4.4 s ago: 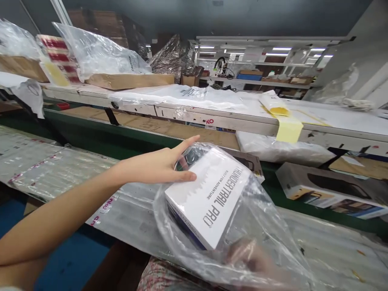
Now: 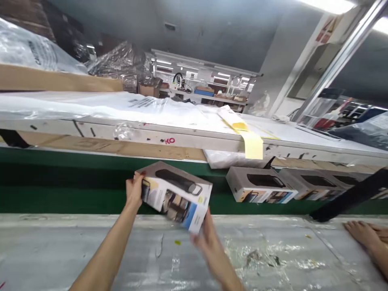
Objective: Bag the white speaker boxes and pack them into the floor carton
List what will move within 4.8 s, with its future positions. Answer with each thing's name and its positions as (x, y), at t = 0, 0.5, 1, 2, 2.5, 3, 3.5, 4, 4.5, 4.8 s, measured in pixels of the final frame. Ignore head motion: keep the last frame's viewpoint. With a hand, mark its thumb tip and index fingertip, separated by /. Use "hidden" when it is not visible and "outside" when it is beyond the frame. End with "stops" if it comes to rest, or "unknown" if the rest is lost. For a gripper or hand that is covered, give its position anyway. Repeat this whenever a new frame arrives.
white speaker box: (175, 195) (188, 215) (232, 283) (232, 283) (232, 283) (232, 283) (232, 283) (232, 283) (214, 270) (211, 265)

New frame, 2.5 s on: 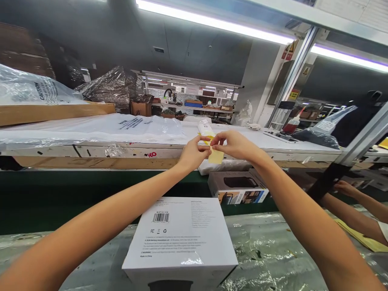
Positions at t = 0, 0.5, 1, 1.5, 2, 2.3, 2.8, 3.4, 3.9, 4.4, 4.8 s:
clear plastic bag: (127, 128) (127, 128) (127, 128) (127, 128) (127, 128) (127, 128) (127, 128) (118, 126) (99, 114) (118, 238) outside
left hand: (210, 153)/(211, 141) (210, 155)/(211, 143) (209, 157)/(211, 146) (192, 167)/(195, 160) (150, 247)/(168, 206) (147, 244)/(165, 207) (48, 105)/(64, 109) (78, 108)/(60, 109) (51, 79)/(43, 66) unknown
right hand: (213, 146)/(212, 148) (216, 146)/(211, 149) (215, 149)/(212, 151) (200, 180)/(202, 183) (171, 225)/(174, 231) (173, 227)/(173, 231) (171, 215)/(174, 217) (193, 197)/(195, 197) (193, 185)/(196, 183) (169, 208)/(161, 208) outside

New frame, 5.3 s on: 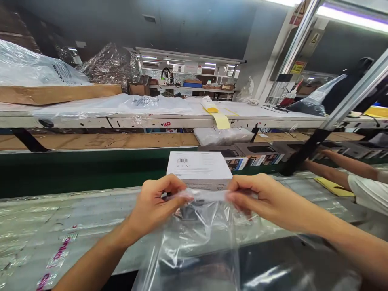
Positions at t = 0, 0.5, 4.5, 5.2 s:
white speaker box: (199, 178) (199, 178) (202, 190) (171, 176)
clear plastic bag: (197, 242) (208, 235) (203, 197) (164, 191)
left hand: (193, 194)/(182, 197) (187, 187)/(173, 193) unknown
right hand: (225, 196)/(235, 204) (225, 171)/(230, 180) (206, 219)/(203, 216) unknown

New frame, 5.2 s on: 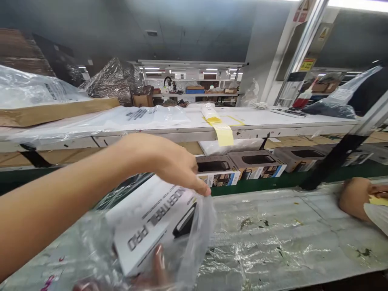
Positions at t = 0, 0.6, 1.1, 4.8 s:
white speaker box: (156, 222) (169, 208) (180, 204) hidden
white speaker box: (215, 171) (215, 171) (215, 171) (185, 174)
clear plastic bag: (155, 230) (168, 210) (180, 206) hidden
left hand: (213, 184)/(193, 173) (169, 161)/(176, 154) (185, 182)/(195, 159) (163, 170)/(163, 175)

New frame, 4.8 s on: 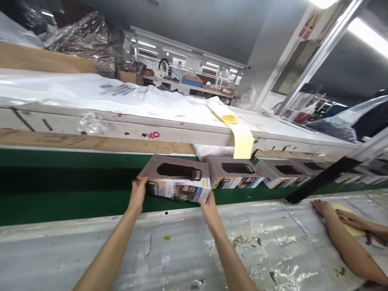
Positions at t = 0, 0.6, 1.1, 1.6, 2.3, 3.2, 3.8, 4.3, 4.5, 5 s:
white speaker box: (176, 179) (188, 235) (214, 238) (218, 248) (218, 248) (210, 264) (211, 272) (210, 274) outside hidden
right hand: (192, 201)/(199, 186) (216, 239)/(230, 205) (231, 236)/(245, 199) (245, 129)/(242, 131) (248, 137)/(247, 140) (197, 229)/(200, 237) (197, 229)/(200, 236) (198, 234)/(200, 232) (197, 226)/(194, 208) (197, 212)/(199, 217)

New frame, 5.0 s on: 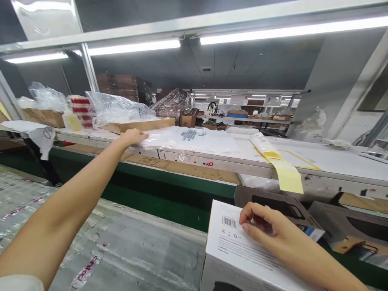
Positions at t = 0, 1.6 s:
clear plastic bag: (182, 138) (200, 142)
left hand: (150, 132)/(145, 135) (150, 115)/(153, 124)
right hand: (241, 221)/(243, 229) (163, 127)/(162, 126)

